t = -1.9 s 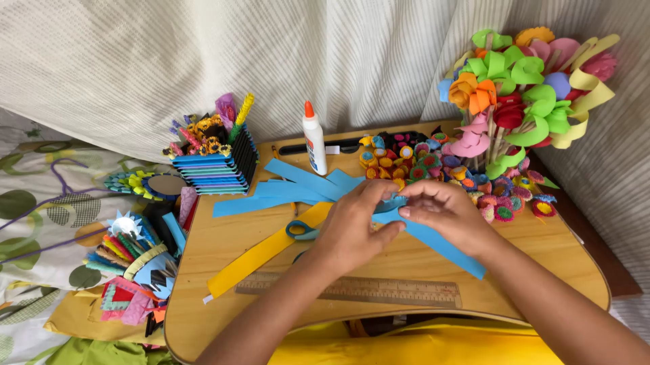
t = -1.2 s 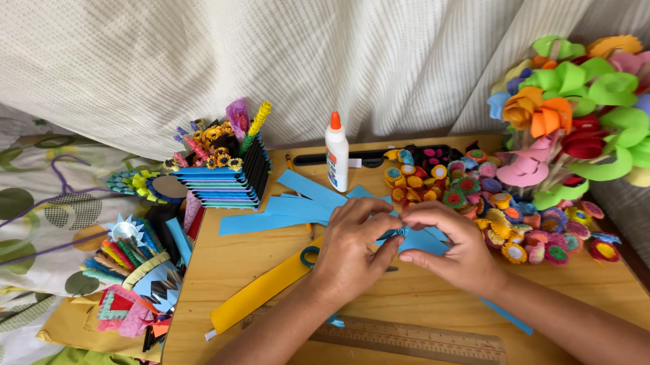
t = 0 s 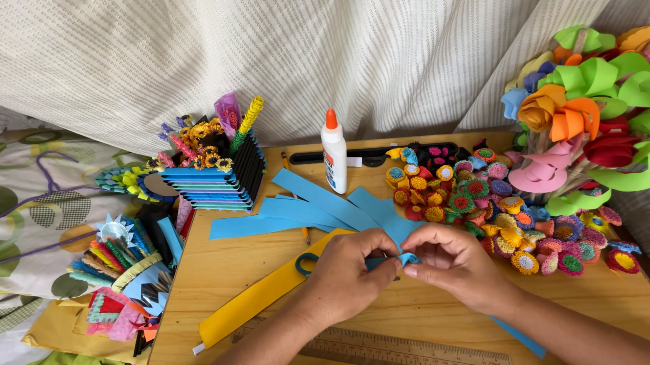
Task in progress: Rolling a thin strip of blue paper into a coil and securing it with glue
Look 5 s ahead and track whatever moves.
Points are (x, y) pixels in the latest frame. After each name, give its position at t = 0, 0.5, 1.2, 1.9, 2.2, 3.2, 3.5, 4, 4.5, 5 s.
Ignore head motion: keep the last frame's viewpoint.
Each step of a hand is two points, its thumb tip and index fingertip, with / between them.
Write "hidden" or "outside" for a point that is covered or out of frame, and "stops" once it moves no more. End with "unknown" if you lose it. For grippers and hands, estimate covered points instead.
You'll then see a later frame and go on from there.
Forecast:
thin fringed blue paper strip: (378, 264) (302, 266) (301, 267) (305, 260) (306, 259) (304, 260) (302, 262) (300, 260) (301, 260) (297, 267)
left hand: (396, 262)/(396, 265) (400, 267)/(395, 269) (396, 266)/(393, 271) (400, 271)/(396, 276) (396, 276)/(394, 279) (396, 275)/(394, 277) (397, 274)/(397, 278) (394, 276)/(393, 280) (389, 275)/(393, 278) (389, 274)/(389, 273)
right hand: (406, 271)/(404, 251) (410, 271)/(406, 254) (408, 276)/(406, 273) (417, 264)/(401, 260) (407, 280)/(407, 270) (414, 272)/(407, 267) (418, 269)/(405, 271) (415, 273)/(408, 257) (413, 267)/(403, 251) (414, 266)/(405, 232)

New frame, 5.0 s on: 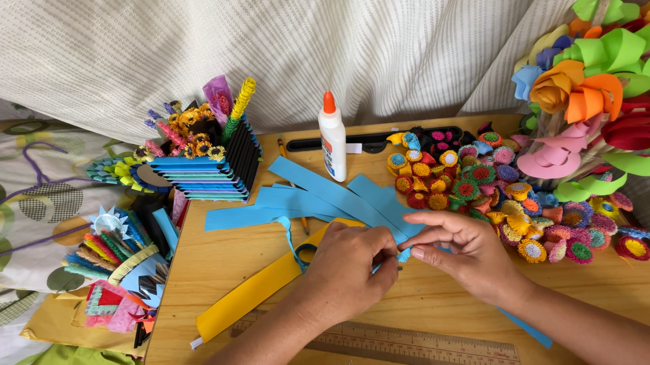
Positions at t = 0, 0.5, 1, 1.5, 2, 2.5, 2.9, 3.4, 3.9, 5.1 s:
thin fringed blue paper strip: (296, 255) (297, 257) (297, 258) (294, 272) (290, 284) stops
left hand: (391, 262)/(390, 261) (390, 263)/(390, 262) (389, 261)/(386, 258) (398, 257)/(397, 253) (403, 254)/(397, 255) (399, 251)/(396, 252) (400, 253)/(396, 255) (402, 255)/(399, 256) (406, 259)/(405, 256) (405, 256)/(414, 251)
right hand: (416, 252)/(406, 218) (414, 254)/(405, 216) (416, 254)/(407, 219) (415, 256)/(408, 218) (414, 257)/(418, 198) (416, 254)/(415, 201) (416, 256)/(408, 209) (421, 257)/(414, 211) (419, 257)/(426, 206) (419, 255)/(434, 201)

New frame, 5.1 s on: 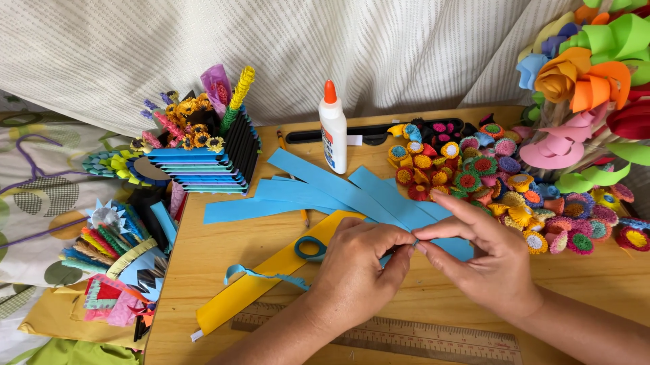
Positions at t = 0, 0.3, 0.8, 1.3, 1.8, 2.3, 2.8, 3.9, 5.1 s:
thin fringed blue paper strip: (294, 281) (294, 279) (293, 280) (294, 282) (292, 281) (292, 280) (278, 279) (291, 268) (295, 265)
left hand: (407, 248)/(416, 244) (409, 250)/(412, 251) (409, 248)/(409, 248) (410, 252)/(412, 251) (408, 255)/(413, 251) (402, 253)/(406, 251) (402, 251)/(402, 253) (414, 254)/(412, 254) (408, 249)/(407, 250)
right hand: (421, 248)/(436, 193) (425, 244)/(433, 203) (418, 247)/(439, 180) (419, 253)/(438, 181) (416, 254)/(424, 188) (414, 252)/(417, 205) (414, 259)/(413, 200) (425, 264)/(421, 199) (419, 245)/(425, 193)

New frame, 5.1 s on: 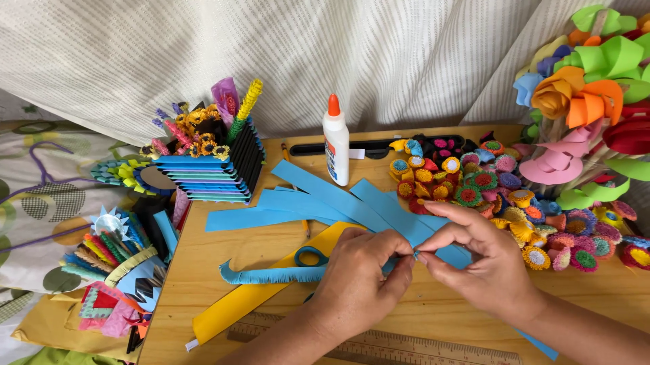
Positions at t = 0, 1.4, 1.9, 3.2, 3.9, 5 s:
left hand: (410, 260)/(409, 262) (411, 263)/(416, 253) (411, 259)/(415, 255) (410, 269)/(410, 262) (408, 270)/(413, 264) (416, 283)/(423, 285)
right hand: (421, 258)/(427, 205) (421, 259)/(437, 193) (421, 251)/(432, 196) (423, 270)/(424, 209) (423, 273)/(423, 210) (429, 294)/(419, 224)

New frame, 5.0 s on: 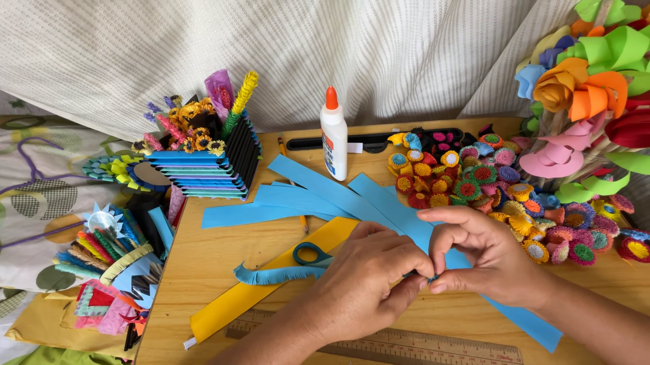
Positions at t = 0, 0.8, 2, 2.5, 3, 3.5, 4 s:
thin fringed blue paper strip: (298, 273) (300, 266) (291, 270) (294, 271) (297, 272) (296, 271) (289, 291)
left hand: (417, 278)/(424, 279) (418, 262)/(434, 263) (405, 257)/(402, 256) (407, 262)/(406, 262) (410, 268)/(409, 257) (408, 257)/(406, 247) (403, 252)/(410, 255)
right hand: (430, 288)/(420, 218) (426, 277)/(416, 197) (418, 264)/(419, 209) (419, 266)/(419, 208) (419, 262)/(428, 226) (422, 258)/(421, 251) (424, 269)/(408, 219)

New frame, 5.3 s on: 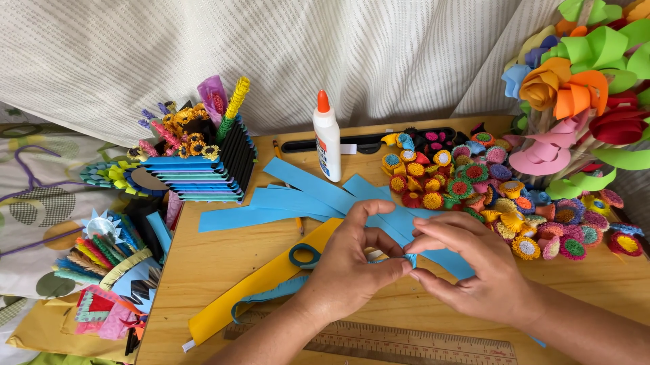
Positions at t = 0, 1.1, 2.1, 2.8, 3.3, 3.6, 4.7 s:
left hand: (411, 266)/(395, 213) (420, 271)/(401, 217) (415, 266)/(401, 210) (417, 267)/(399, 213) (414, 261)/(398, 214) (412, 259)/(398, 213) (394, 242)/(377, 201)
right hand: (410, 268)/(418, 222) (415, 279)/(431, 221) (418, 271)/(437, 213) (413, 270)/(425, 218) (414, 268)/(430, 213) (413, 267)/(431, 210) (391, 251)/(387, 228)

